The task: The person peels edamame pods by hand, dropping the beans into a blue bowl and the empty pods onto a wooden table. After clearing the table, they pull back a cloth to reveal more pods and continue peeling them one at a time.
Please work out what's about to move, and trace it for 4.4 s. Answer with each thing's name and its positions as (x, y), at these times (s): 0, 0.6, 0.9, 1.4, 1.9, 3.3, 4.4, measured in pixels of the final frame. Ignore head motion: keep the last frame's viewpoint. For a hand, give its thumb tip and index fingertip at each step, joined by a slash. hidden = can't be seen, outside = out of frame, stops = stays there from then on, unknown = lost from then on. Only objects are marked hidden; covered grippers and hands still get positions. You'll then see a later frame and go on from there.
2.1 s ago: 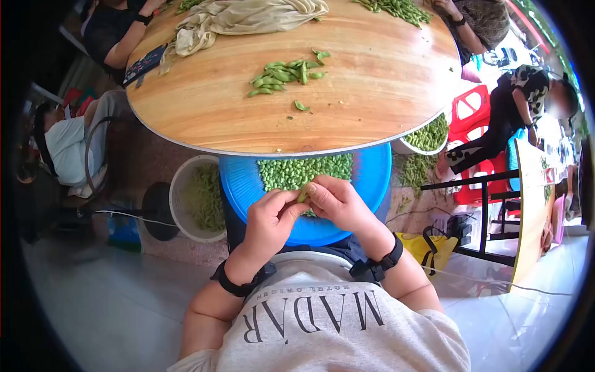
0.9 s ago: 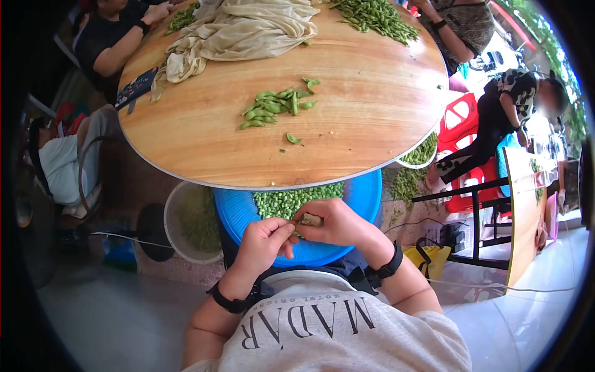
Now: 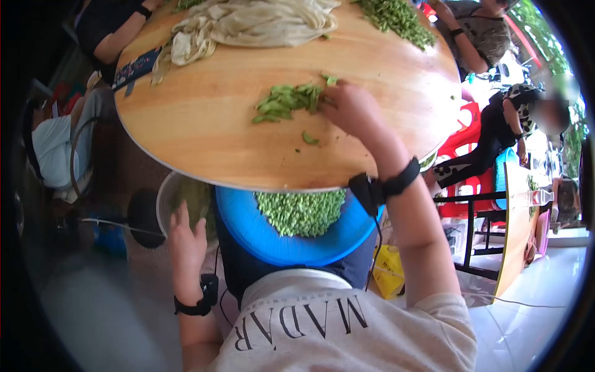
green edamame pod: (323, 99) (317, 228) (321, 239) (318, 243) (315, 241) (296, 238) hidden
green edamame pod: (313, 100) (313, 100) (313, 100) (313, 100) (313, 100) (313, 100) (309, 213)
left hand: (195, 218)/(189, 203) (314, 238)/(312, 230) (318, 247)/(315, 239) (317, 249)/(313, 246) (314, 245)/(309, 244) (285, 236)/(288, 233) (320, 232)/(319, 217)
right hand: (325, 105)/(330, 102) (334, 212)/(326, 224) (332, 225)/(324, 248) (322, 231)/(320, 249) (316, 235)/(321, 247) (305, 248)/(309, 238) (370, 189)/(351, 209)

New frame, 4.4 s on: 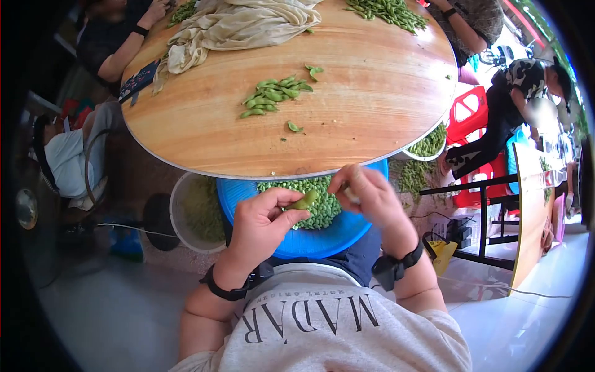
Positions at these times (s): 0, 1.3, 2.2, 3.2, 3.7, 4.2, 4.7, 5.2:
green edamame pod: (303, 201) (292, 203) (298, 207) (296, 212) (216, 200) hidden hidden hidden
green edamame pod: hidden hidden hidden hidden hidden (308, 104) (339, 142) (339, 141)
left hand: (303, 215)/(301, 200) (317, 210)/(313, 215) (289, 211)/(291, 207) (281, 211)/(280, 206) (203, 203)/(203, 197) (248, 204)/(249, 194) (270, 183)/(271, 175) (263, 197)/(263, 197)
right hand: (348, 167)/(333, 191) (326, 207)/(327, 210) (303, 214)/(297, 205) (290, 208)/(288, 204) (309, 168)/(305, 162) (311, 111)/(315, 107) (342, 151)/(345, 143) (343, 151)/(346, 143)

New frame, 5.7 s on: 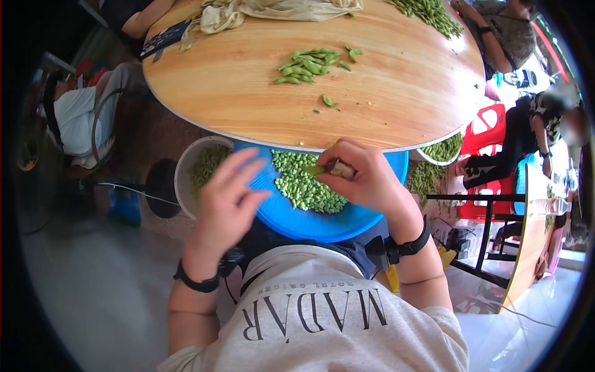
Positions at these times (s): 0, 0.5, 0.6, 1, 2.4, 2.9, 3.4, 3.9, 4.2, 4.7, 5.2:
green edamame pod: (316, 170) (318, 191) (322, 189) (325, 189) hidden hidden hidden hidden hidden hidden hidden
green edamame pod: hidden hidden hidden hidden (322, 47) (313, 119) (334, 158) (337, 162) (337, 160) (329, 177) (310, 186)
left hand: (265, 193)/(261, 164) (312, 200)/(314, 187) (318, 198)/(320, 184) (320, 195)/(321, 185) (232, 180)/(226, 161) (311, 141)/(302, 119) (332, 170)/(327, 157) (337, 171)/(333, 161) (330, 163)/(331, 167) (318, 173)/(318, 176) (307, 182)/(309, 188)
right hand: (325, 181)/(327, 165) (348, 171)/(331, 182) (344, 174)/(328, 197) (332, 172)/(322, 193) (324, 51)/(329, 49) (320, 114)/(316, 116) (349, 141)/(339, 169) (345, 152)/(341, 171) (347, 155)/(341, 173) (320, 196)/(333, 170) (316, 191)/(319, 185)

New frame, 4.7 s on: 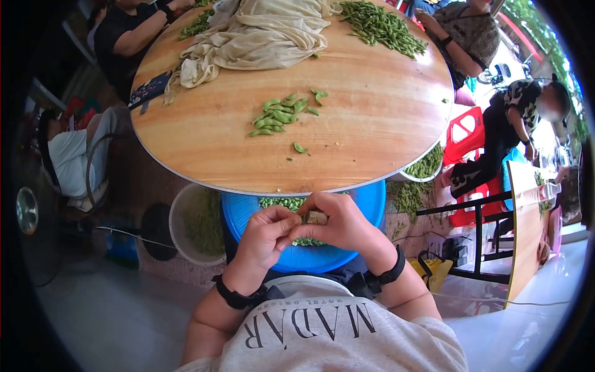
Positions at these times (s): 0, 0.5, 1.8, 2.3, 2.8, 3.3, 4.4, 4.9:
green edamame pod: (303, 219) (288, 227) hidden hidden hidden hidden hidden hidden
green edamame pod: hidden hidden (290, 200) (308, 213) (309, 204) (301, 221) (301, 228) (281, 220)
left hand: (294, 216)/(293, 218) (286, 224)/(288, 229) (285, 209)/(284, 196) (307, 221)/(303, 210) (304, 209)/(306, 209) (294, 213)/(299, 216) (297, 228)/(299, 221) (282, 220)/(282, 208)
right hand: (296, 236)/(306, 212) (293, 232)/(296, 226) (303, 181)/(295, 203) (318, 195)/(314, 218) (315, 201)/(318, 214) (311, 227)/(312, 225) (304, 237)/(312, 232) (295, 223)/(295, 219)

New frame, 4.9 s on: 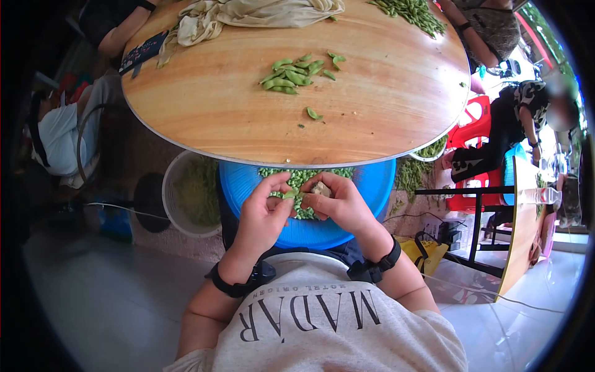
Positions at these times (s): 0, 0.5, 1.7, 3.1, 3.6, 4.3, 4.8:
green edamame pod: (289, 195) (302, 201) (272, 202) (220, 190) hidden hidden hidden
green edamame pod: hidden hidden hidden hidden (278, 73) (319, 179) (327, 181)
left hand: (291, 196)/(290, 181) (296, 194)/(298, 194) (278, 202)/(276, 196) (225, 189)/(223, 180) (204, 173)/(209, 157) (315, 191)/(313, 179) (322, 189)/(321, 182)
right hand: (306, 199)/(304, 194) (304, 203)/(309, 200) (291, 201)/(295, 193) (320, 194)/(318, 183) (276, 83)/(277, 77) (338, 161)/(326, 190) (338, 171)/(336, 191)

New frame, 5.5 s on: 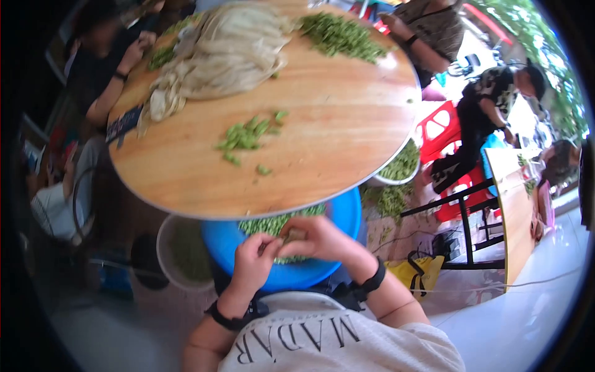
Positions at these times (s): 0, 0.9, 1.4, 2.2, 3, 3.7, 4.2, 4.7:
green edamame pod: (281, 244) (281, 252) (272, 254) hidden hidden hidden hidden hidden
green edamame pod: (232, 158) (232, 158) (232, 158) (227, 158) (265, 225) (282, 230) (285, 229) (287, 237)
left hand: (278, 242)/(276, 245) (272, 258)/(265, 263) (267, 248)/(271, 260) (190, 247)/(187, 241) (265, 234)/(266, 225) (279, 237)/(277, 231) (282, 227)/(286, 232) (281, 236)/(288, 236)
right hand: (281, 252)/(286, 237) (293, 251)/(293, 239) (274, 254)/(276, 249) (234, 161)/(243, 157) (270, 224)/(270, 235) (291, 220)/(291, 237) (286, 231)/(294, 234) (294, 243)/(296, 245)

